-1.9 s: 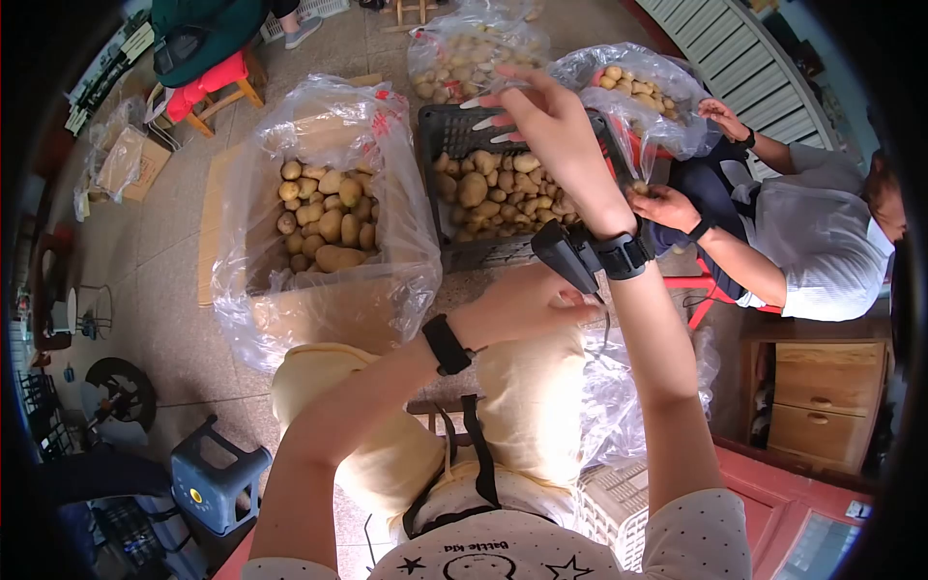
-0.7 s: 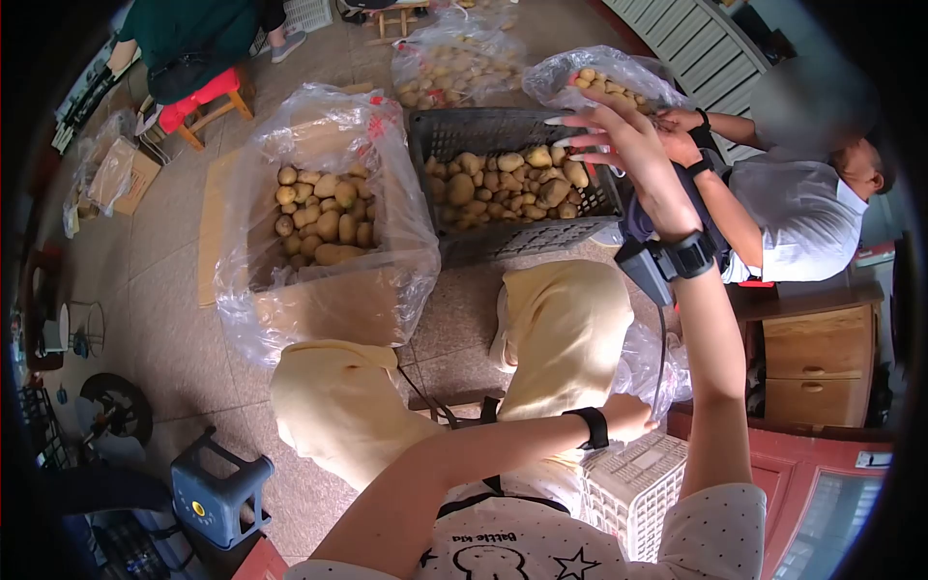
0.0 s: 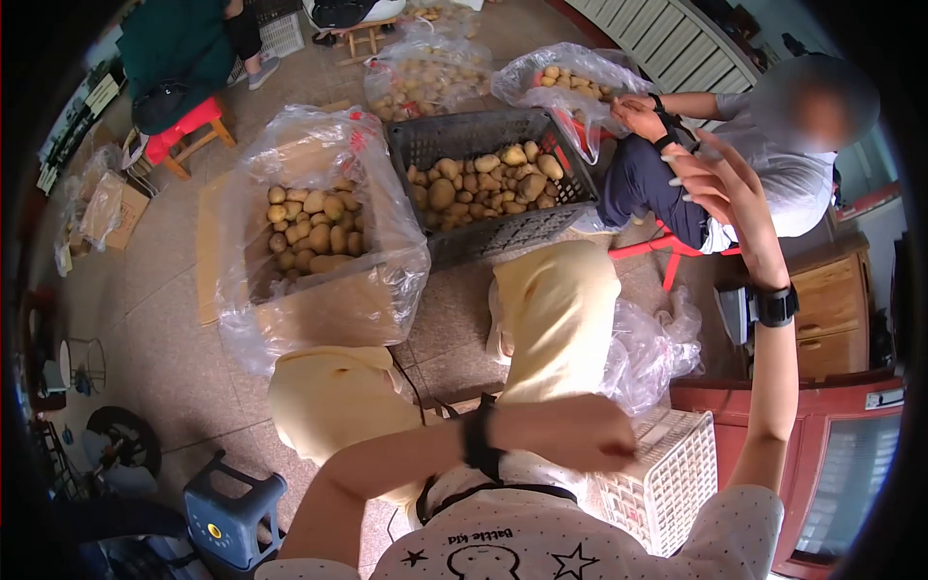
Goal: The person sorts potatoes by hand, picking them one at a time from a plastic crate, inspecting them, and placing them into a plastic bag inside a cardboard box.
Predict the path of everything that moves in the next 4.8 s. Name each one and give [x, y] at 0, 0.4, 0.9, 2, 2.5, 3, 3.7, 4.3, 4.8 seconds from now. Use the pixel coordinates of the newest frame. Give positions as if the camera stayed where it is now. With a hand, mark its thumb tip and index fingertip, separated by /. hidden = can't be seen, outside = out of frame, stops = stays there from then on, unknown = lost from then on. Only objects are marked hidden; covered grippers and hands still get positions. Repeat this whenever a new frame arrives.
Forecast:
left hand: [632, 460]/[598, 460] [520, 342]/[500, 357] [525, 223]/[519, 246] [411, 158]/[432, 181] [417, 160]/[431, 180] [397, 163]/[414, 182] [382, 154]/[401, 177] [389, 147]/[400, 165] [388, 156]/[399, 172]
right hand: [714, 155]/[695, 136] [537, 126]/[537, 104] [521, 131]/[523, 118] [537, 191]/[547, 186] [506, 213]/[508, 211] [499, 198]/[505, 198] [487, 198]/[481, 194] [496, 201]/[488, 192] [475, 179]/[482, 184]

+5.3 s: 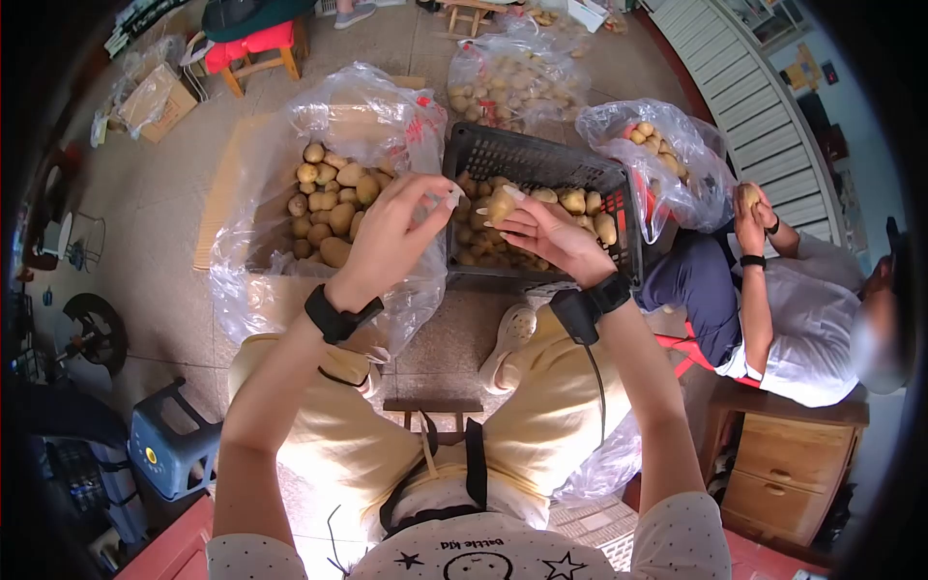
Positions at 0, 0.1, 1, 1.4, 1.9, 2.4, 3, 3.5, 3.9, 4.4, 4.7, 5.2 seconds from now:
small oblong yellow-brown potato: [500, 204] [488, 212] [451, 232] [447, 248] [447, 240] hidden hidden hidden hidden hidden hidden hidden
left hand: [445, 207]/[443, 193] [451, 220]/[444, 177] [452, 252]/[457, 211] [450, 264]/[447, 231] [451, 253]/[439, 232] [373, 243]/[350, 241] [400, 241]/[382, 237] [398, 242]/[384, 236] [394, 246]/[384, 235] [400, 250]/[388, 236] [409, 249]/[396, 236] [647, 371]/[632, 352]
right hand: [519, 194]/[501, 203] [506, 200]/[486, 211] [471, 227]/[444, 250] [453, 252]/[443, 267] [471, 233]/[440, 263] [474, 237]/[445, 276] [555, 192]/[550, 198] [539, 229]/[543, 227] [521, 246]/[525, 241] [524, 235]/[527, 228] [534, 209]/[533, 211] [558, 147]/[554, 147]

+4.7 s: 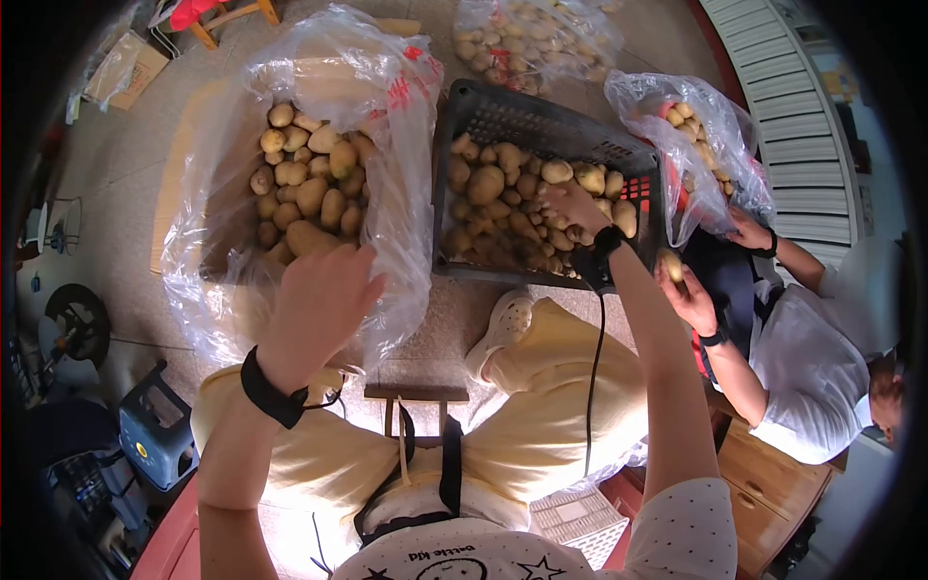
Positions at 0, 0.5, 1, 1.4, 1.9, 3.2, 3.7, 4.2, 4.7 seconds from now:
left hand: [377, 281]/[361, 260] [648, 459]/[638, 421] [624, 518]/[602, 517] outside outside [530, 574]/[529, 572] outside [571, 520]/[556, 522] [500, 508]/[482, 523]
right hand: [547, 197]/[545, 196] [595, 140]/[586, 133] [651, 199]/[642, 180] [683, 252]/[668, 225] [688, 270]/[678, 234] [713, 360]/[699, 333] [698, 358]/[690, 330] [711, 328]/[692, 295] [633, 228]/[615, 199]

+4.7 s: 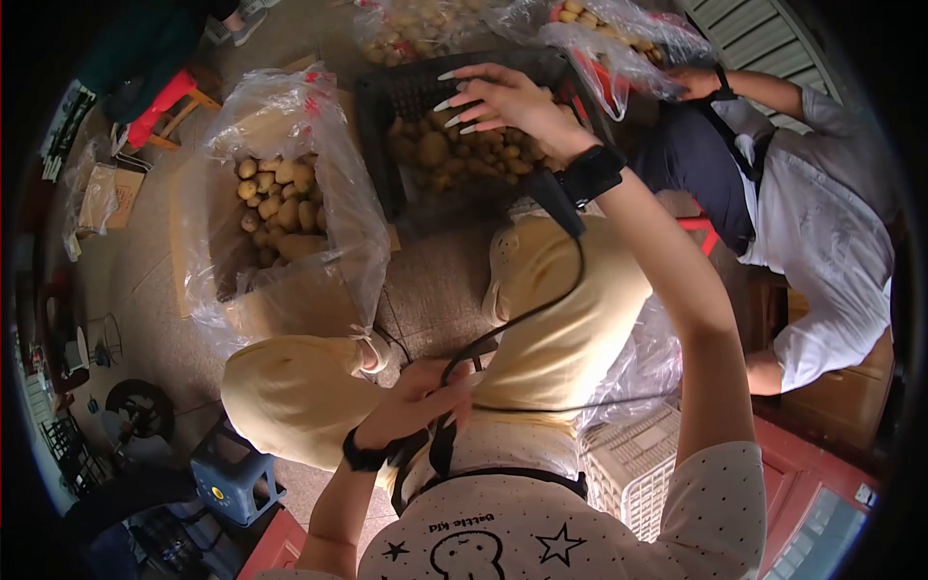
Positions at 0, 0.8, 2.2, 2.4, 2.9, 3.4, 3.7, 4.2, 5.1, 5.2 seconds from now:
left hand: [465, 384]/[460, 412] [494, 301]/[499, 321] [593, 374]/[580, 370] [451, 384]/[446, 374] [346, 363]/[353, 345] [565, 400]/[555, 370] [421, 375]/[419, 377] [497, 399]/[487, 366] [341, 241]/[337, 216] [338, 245]/[335, 219]
right hand: [467, 85]/[454, 79] [473, 88]/[473, 85] [465, 52]/[461, 57] [468, 59]/[462, 61] [470, 51]/[451, 57] [439, 82]/[436, 75] [451, 81]/[446, 70] [490, 77]/[484, 75] [480, 163]/[479, 155] [491, 167]/[483, 155]

